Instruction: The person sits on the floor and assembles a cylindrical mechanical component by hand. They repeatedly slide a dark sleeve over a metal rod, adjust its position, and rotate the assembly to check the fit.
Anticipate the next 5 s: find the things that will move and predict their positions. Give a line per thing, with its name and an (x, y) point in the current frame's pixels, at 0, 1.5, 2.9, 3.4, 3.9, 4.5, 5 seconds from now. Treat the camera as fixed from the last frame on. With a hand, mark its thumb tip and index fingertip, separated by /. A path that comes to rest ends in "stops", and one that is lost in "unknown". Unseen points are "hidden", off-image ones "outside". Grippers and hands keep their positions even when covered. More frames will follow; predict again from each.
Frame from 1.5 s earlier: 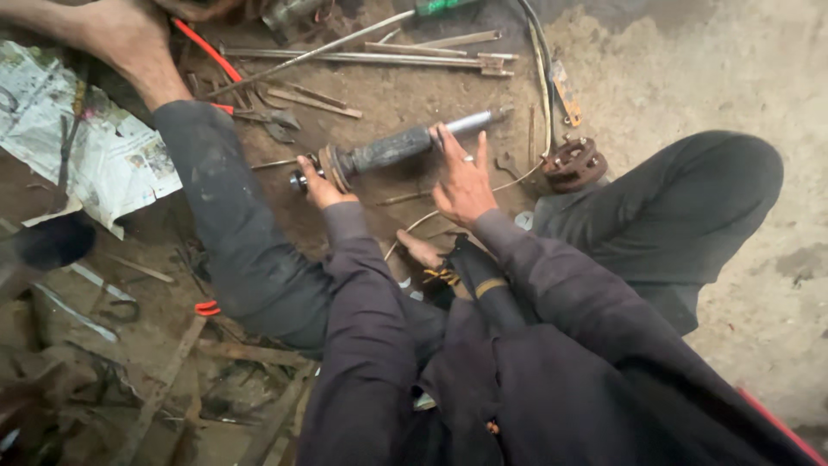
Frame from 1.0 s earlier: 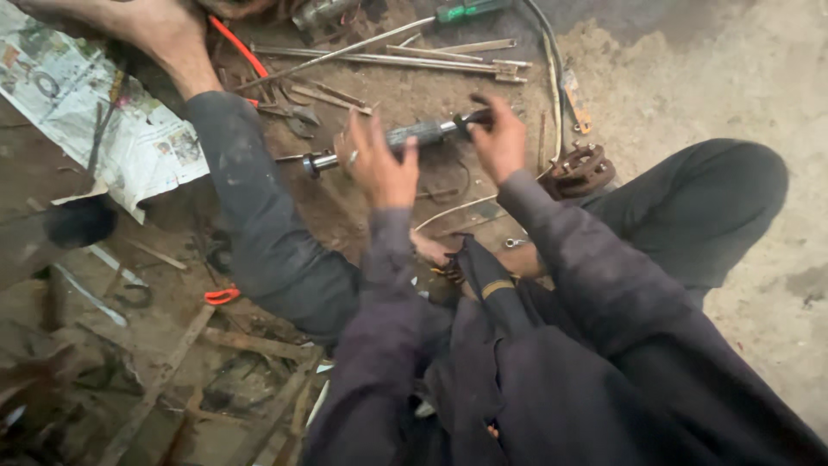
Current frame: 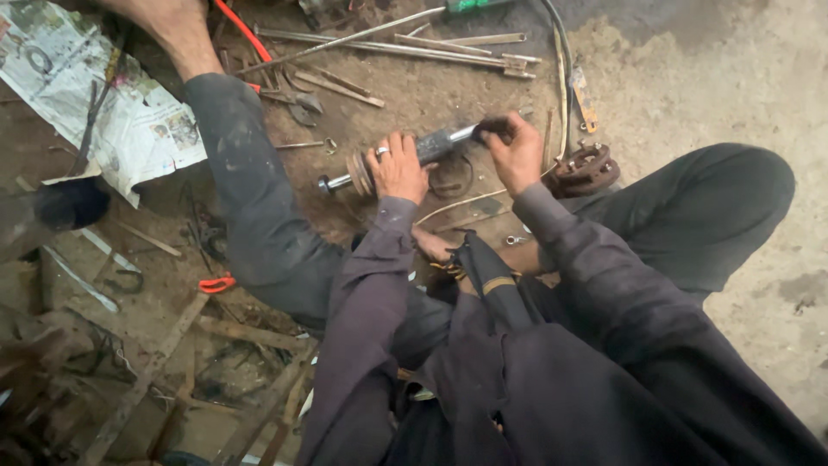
small gray piece of sandpaper: (490, 127) (468, 128) (464, 128) (463, 130) (462, 130) (465, 143) (464, 150)
right hand: (485, 137)/(485, 119) (459, 138)/(464, 128) (454, 135)/(467, 134) (455, 134)/(469, 128) (456, 137)/(464, 137) (453, 144)/(469, 140) (453, 150)/(469, 148)

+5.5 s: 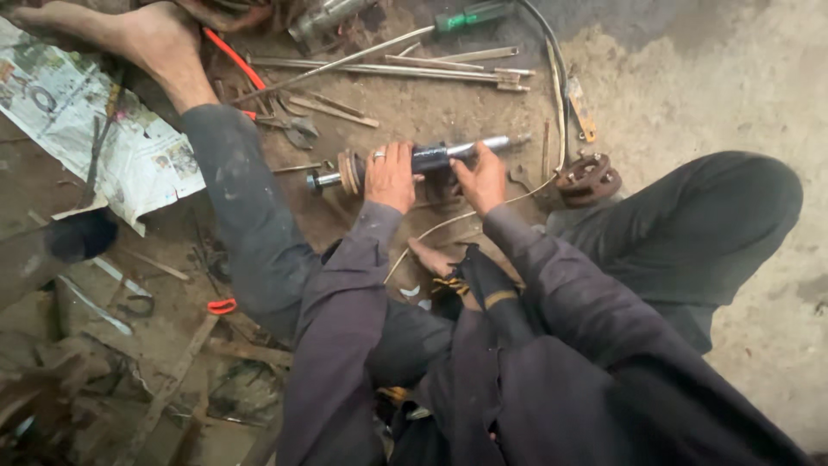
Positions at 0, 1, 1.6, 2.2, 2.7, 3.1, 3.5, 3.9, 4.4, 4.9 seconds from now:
metal shaft with dark cylindrical sleeve: (422, 159) (414, 150) (403, 145) (421, 155) (421, 158) stops
small gray piece of sandpaper: (467, 159) hidden hidden (486, 161) (459, 148) (459, 147) (459, 145) (462, 154) (464, 156) (465, 148)
left hand: (420, 175)/(410, 143) (323, 170)/(307, 156) (369, 169)/(358, 157) (425, 177)/(407, 136) (416, 178)/(407, 155) (416, 178)/(409, 153) (414, 175)/(409, 148) (425, 179)/(412, 154) (425, 185)/(418, 149) (434, 180)/(426, 154)
right hand: (452, 158)/(463, 155) (456, 354)/(430, 331) (358, 412)/(338, 389) (476, 160)/(483, 152) (448, 149)/(466, 147) (446, 148)/(462, 145) (448, 152)/(465, 147) (448, 154)/(468, 155) (450, 157)/(464, 156) (453, 151)/(467, 151)

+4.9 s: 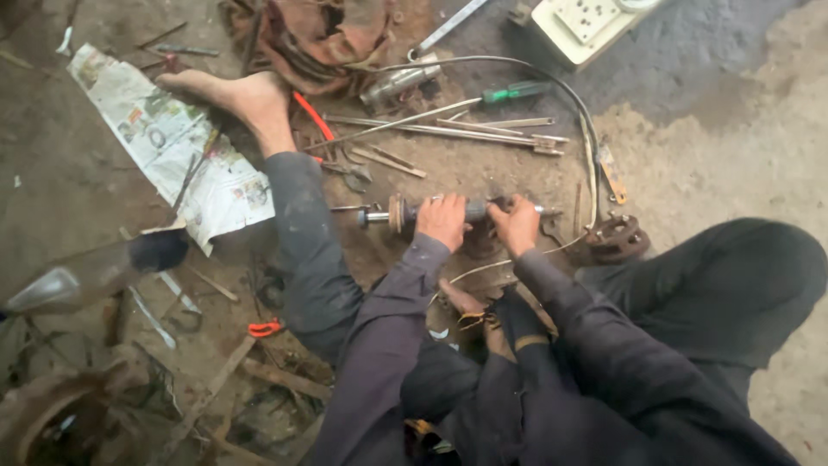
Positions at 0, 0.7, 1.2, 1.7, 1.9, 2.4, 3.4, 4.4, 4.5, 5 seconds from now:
small gray piece of sandpaper: (501, 203) (504, 201) (505, 201) (507, 202) (506, 205) (504, 207) (497, 205) (511, 213) (553, 215) (556, 212)
right hand: (489, 205)/(502, 206) (492, 199)/(507, 197) (490, 199)/(507, 200) (490, 202)/(504, 204) (491, 202)/(505, 205) (490, 203)/(506, 198) (482, 207)/(500, 214) (502, 207)/(519, 205) (531, 205)/(546, 207) (548, 201)/(559, 202)

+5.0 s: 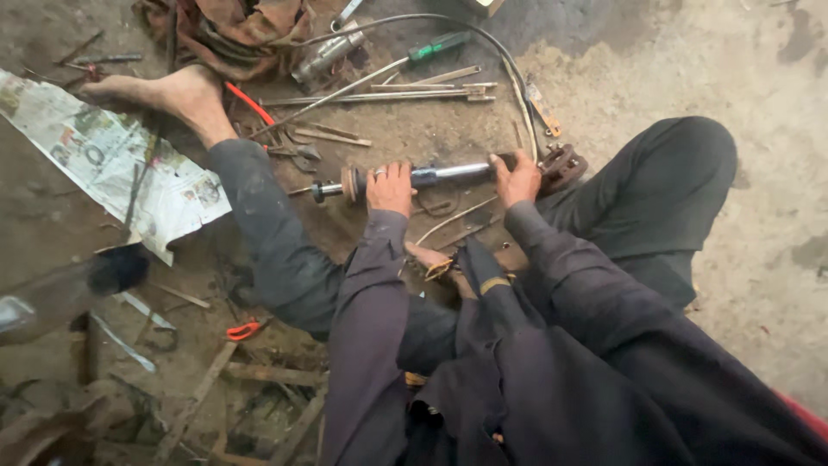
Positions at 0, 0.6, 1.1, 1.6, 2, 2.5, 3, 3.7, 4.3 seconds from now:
dark fabric piece with yellow stripe and cord: (483, 269) (483, 269) (483, 269) (483, 269) (483, 269) (483, 269) (483, 269) (483, 269) (479, 286)
left hand: (415, 189)/(406, 161) (414, 178)/(409, 160) (424, 188)/(416, 170) (422, 186)/(414, 167) (420, 183)/(413, 167) (422, 191)/(413, 170) (431, 196)/(412, 173) (430, 200)/(414, 179) (421, 183)/(405, 179)
right hand: (495, 152)/(506, 152) (495, 165)/(502, 145) (483, 162)/(484, 146) (474, 194)/(467, 152) (480, 197)/(464, 156) (489, 198)/(463, 157) (486, 198)/(465, 156) (478, 204)/(463, 159) (465, 241)/(451, 226)

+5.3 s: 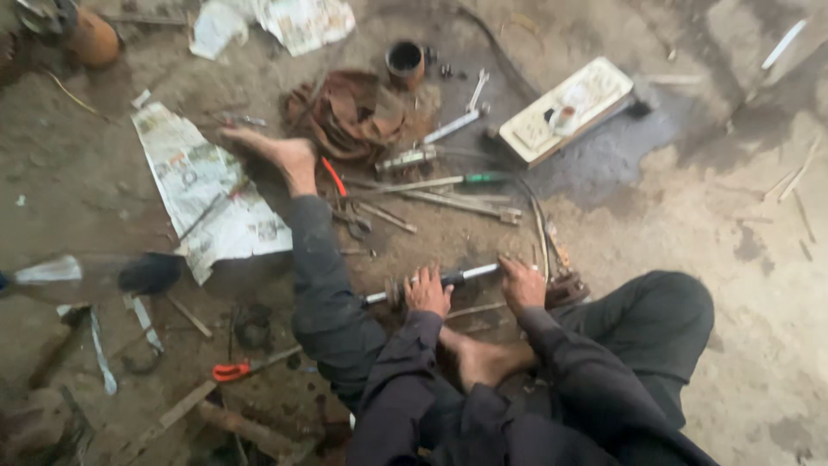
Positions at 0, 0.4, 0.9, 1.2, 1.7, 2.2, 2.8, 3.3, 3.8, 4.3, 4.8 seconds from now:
left hand: (451, 287)/(437, 263) (448, 299)/(433, 277) (443, 303)/(433, 278) (445, 302)/(436, 276) (438, 305)/(428, 276) (437, 307)/(431, 281) (441, 309)/(434, 280) (436, 298)/(426, 272) stops
right hand: (503, 274)/(500, 259) (488, 308)/(486, 269) (488, 318)/(475, 275) (481, 318)/(477, 273) (482, 318)/(488, 271) (483, 325)/(481, 277) (483, 324)/(483, 281) (480, 305)/(477, 263) (485, 307)/(470, 266) (470, 301)/(461, 263) (476, 301)/(472, 262)

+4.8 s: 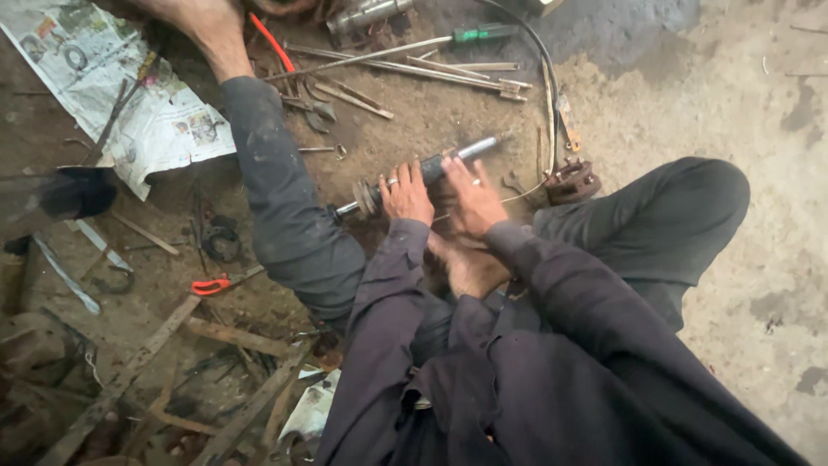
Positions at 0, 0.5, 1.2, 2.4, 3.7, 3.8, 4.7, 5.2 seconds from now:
right hand: (468, 194)/(463, 150) (464, 202)/(461, 149) (460, 208)/(475, 154) (491, 144)/(487, 142) (460, 189)/(452, 162) (467, 197)/(458, 160) (476, 210)/(451, 167) (470, 189)/(446, 150)

